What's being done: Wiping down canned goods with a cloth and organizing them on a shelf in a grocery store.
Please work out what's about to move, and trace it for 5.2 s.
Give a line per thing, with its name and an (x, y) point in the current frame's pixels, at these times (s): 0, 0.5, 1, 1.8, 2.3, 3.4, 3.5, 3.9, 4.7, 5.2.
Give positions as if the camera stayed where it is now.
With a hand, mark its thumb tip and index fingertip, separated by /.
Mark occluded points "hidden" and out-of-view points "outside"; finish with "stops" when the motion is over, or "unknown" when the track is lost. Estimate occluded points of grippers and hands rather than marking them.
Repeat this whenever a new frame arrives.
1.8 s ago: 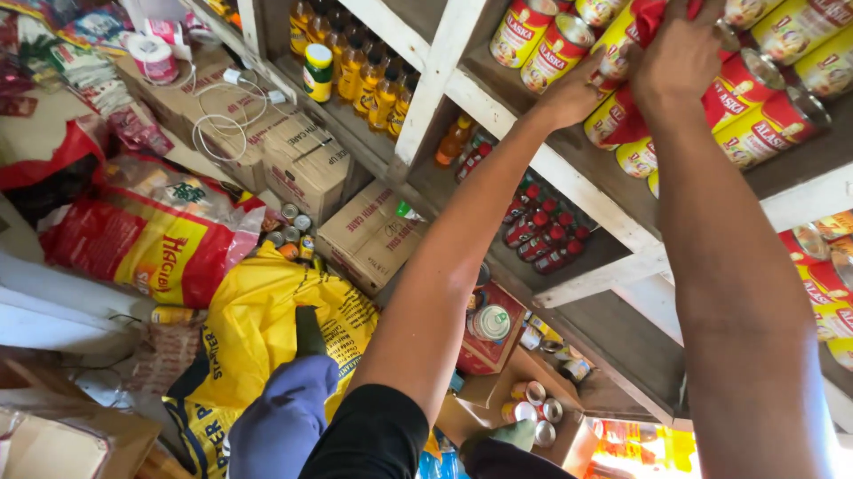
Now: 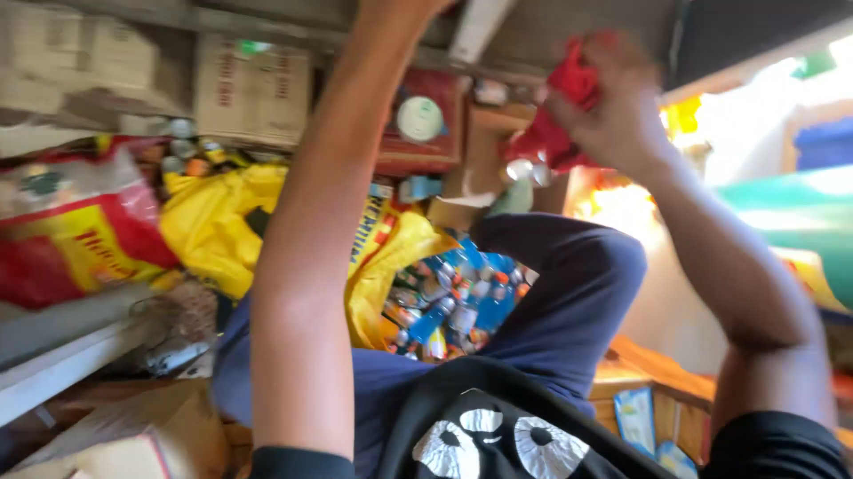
red cloth: (562, 106) (560, 229) (520, 229) (541, 216) (560, 355) (586, 395) (606, 427) (505, 435) (598, 329) (563, 346)
red and yellow Alaska milk can: hidden hidden hidden (512, 188) (498, 285) (557, 442) (560, 431) (493, 386) (531, 383) (518, 359)
right hand: (551, 98)/(575, 63) (545, 204)/(559, 193) (515, 216)/(538, 199) (526, 204)/(543, 153) (550, 332)/(568, 257) (543, 420)/(574, 367) (594, 438)/(545, 335) (530, 453)/outside (576, 350)/(554, 319) (568, 355)/(548, 323)

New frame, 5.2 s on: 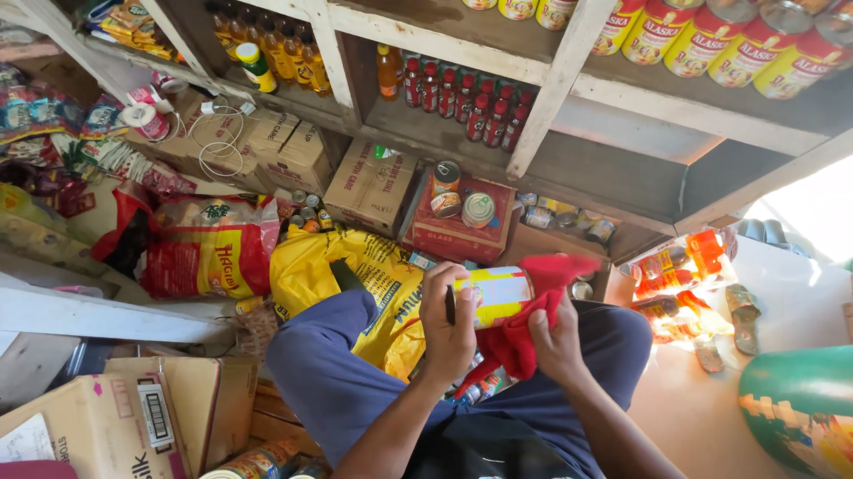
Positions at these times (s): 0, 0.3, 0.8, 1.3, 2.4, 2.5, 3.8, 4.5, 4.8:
red cloth: (530, 313) (546, 337) (571, 296) (548, 343) (516, 341) (537, 295) (543, 312) (550, 316) (543, 320)
red and yellow Alaska milk can: (490, 295) (475, 299) (455, 271) (513, 309) (495, 301) (487, 284) (501, 307) (505, 300) (499, 307)
left hand: (462, 288)/(462, 272) (441, 293)/(446, 278) (405, 280)/(417, 264) (509, 359)/(491, 287) (500, 348)/(470, 262) (494, 335)/(459, 252) (504, 347)/(490, 261) (508, 344)/(490, 255) (493, 284)/(499, 275)
right hand: (531, 312)/(522, 300) (503, 342)/(513, 304) (537, 290)/(530, 274) (557, 281)/(501, 271) (518, 267)/(498, 254) (519, 270)/(498, 257) (511, 252)/(510, 229) (537, 291)/(517, 260) (524, 286)/(505, 269)

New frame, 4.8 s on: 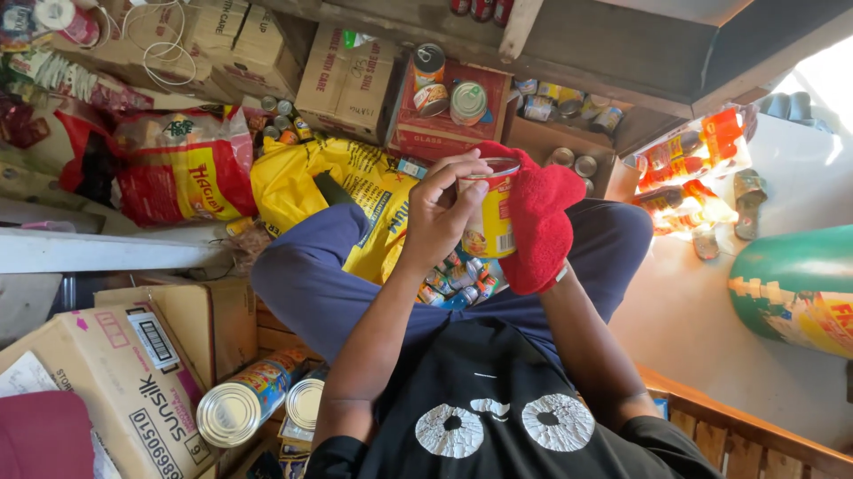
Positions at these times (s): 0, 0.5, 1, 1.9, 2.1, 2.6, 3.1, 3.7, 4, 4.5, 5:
red cloth: (540, 220) (540, 210) (556, 207) (559, 206) (551, 210) (560, 213) (543, 216) (548, 212) (542, 214) (556, 209) (511, 197)
red and yellow Alaska milk can: (490, 209) (491, 199) (503, 197) (504, 195) (501, 189) (508, 192) (468, 197) (470, 206) (454, 198) (469, 211) (480, 210)
left hand: (482, 184)/(489, 172) (500, 248)/(485, 154) (499, 251)/(481, 149) (494, 249)/(470, 144) (492, 246)/(478, 140) (510, 251)/(479, 149) (469, 178)/(442, 138) (478, 190)/(459, 166) (454, 176)/(438, 160) (470, 198)/(450, 176) (488, 219)/(487, 201)
right hand: (519, 184)/(498, 166) (531, 171)/(497, 155) (533, 160)/(499, 150) (524, 169)/(522, 143) (533, 154)/(514, 142) (501, 186)/(506, 154) (527, 194)/(521, 168) (524, 196)/(525, 152) (524, 198)/(528, 149) (511, 213)/(511, 154) (522, 188)/(521, 162)

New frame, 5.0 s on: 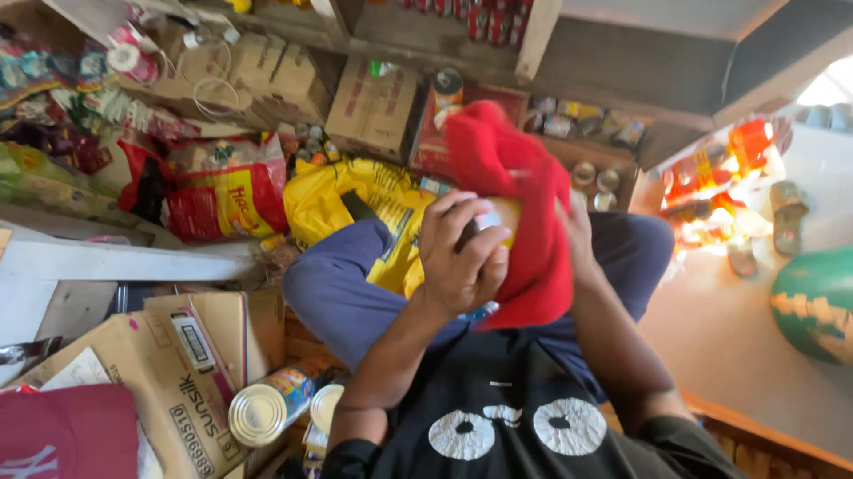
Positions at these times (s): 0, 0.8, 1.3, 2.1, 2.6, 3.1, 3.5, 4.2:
red cloth: (522, 213) (482, 194) (557, 253) (504, 273) (525, 250) (518, 214) (526, 212) (528, 227)
red and yellow Alaska milk can: (490, 224) (445, 197) (503, 264) (452, 248) (440, 217) (429, 189) (432, 192) (457, 198)
left hand: (495, 231)/(494, 214) (455, 183)/(452, 164) (520, 252)/(503, 210) (435, 202)/(446, 200) (382, 170)/(401, 170) (377, 153)/(393, 154) (385, 152)/(401, 151) (468, 172)/(443, 137)
right hand: (533, 204)/(532, 180) (480, 236)/(480, 188) (496, 242)/(492, 207) (486, 235)/(468, 211) (466, 235)/(468, 181) (470, 247)/(474, 201) (484, 255)/(490, 215) (472, 231)/(484, 188)

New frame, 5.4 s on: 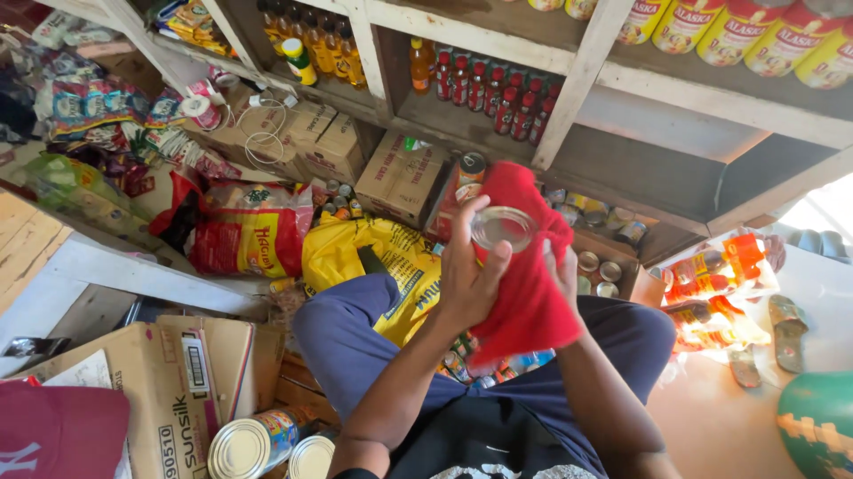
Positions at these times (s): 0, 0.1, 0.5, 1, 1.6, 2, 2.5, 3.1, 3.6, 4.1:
red cloth: (526, 279) (535, 280) (506, 196) (480, 102) (483, 69) (473, 3) (469, 38) (466, 21) stops
red and yellow Alaska milk can: (500, 239) (500, 234) (487, 122) (458, 50) (450, 18) outside outside outside outside outside
left hand: (502, 239)/(477, 193) (502, 231)/(481, 185) (499, 123)/(475, 76) (482, 42)/(456, 5) outside outside outside outside outside outside
right hand: (525, 251)/(523, 226) (527, 239)/(525, 209) (497, 163)/(513, 108) (492, 57)/(494, 34) (474, 22)/outside outside outside (467, 0)/outside stops

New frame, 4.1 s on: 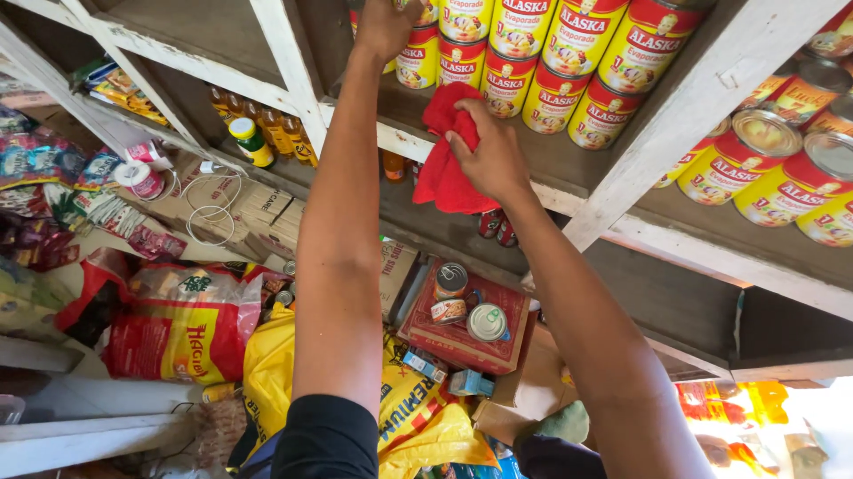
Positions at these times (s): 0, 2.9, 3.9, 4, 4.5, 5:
red cloth: (449, 153) (630, 478) (607, 454) outside outside outside
red and yellow Alaska milk can: hidden (633, 414) (596, 382) (583, 409) (472, 473) outside
right hand: (447, 134)/(457, 102) (622, 420)/(635, 419) (605, 417)/(625, 367) (590, 443)/(613, 380) outside/(620, 475) (514, 477)/(514, 441)

